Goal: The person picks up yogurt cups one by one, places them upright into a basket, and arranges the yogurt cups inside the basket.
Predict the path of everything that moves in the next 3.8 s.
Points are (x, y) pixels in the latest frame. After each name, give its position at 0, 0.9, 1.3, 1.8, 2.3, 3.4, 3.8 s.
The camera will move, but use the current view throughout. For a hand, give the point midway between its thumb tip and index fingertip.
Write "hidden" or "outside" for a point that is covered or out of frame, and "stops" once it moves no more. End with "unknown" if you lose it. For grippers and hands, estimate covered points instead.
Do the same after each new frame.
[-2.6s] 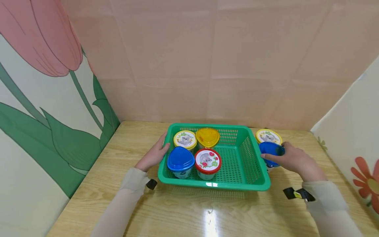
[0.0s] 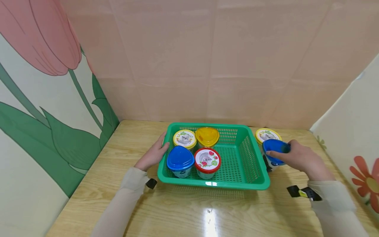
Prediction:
yogurt cup with blue lid: (275, 152) (278, 145) (278, 141) (274, 136) (272, 133) (255, 131) (248, 133)
right hand: (288, 150) (292, 143) (292, 137) (288, 133) (286, 129) (266, 126) (259, 128)

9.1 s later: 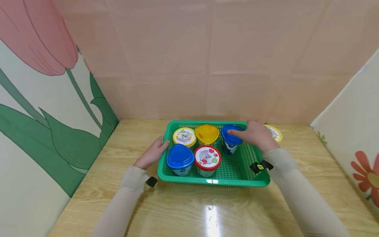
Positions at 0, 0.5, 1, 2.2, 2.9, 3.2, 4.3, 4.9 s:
right hand: (245, 133) (260, 122) (274, 124) (279, 134) (276, 135) (277, 136) stops

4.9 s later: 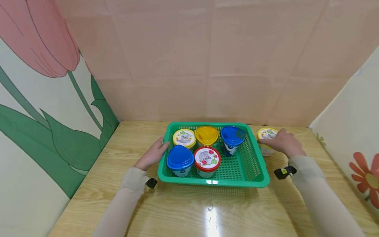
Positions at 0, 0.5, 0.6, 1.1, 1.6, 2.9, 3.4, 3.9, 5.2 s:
yogurt cup with yellow-rimmed cartoon lid: (268, 142) (268, 142) (268, 142) (270, 139) (271, 136) (274, 129) (270, 129) (259, 137) (241, 153)
right hand: (278, 139) (278, 139) (278, 139) (280, 135) (280, 133) (285, 126) (280, 125) (268, 135) (250, 148)

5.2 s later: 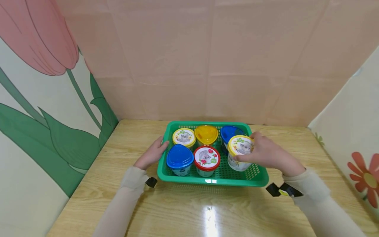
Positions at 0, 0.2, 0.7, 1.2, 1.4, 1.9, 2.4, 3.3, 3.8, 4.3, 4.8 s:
yogurt cup with yellow-rimmed cartoon lid: (240, 153) (238, 155) (238, 158) (237, 160) stops
right hand: (249, 148) (247, 150) (247, 155) (246, 160) (245, 161) (245, 161) (245, 161) (243, 159) (244, 163) stops

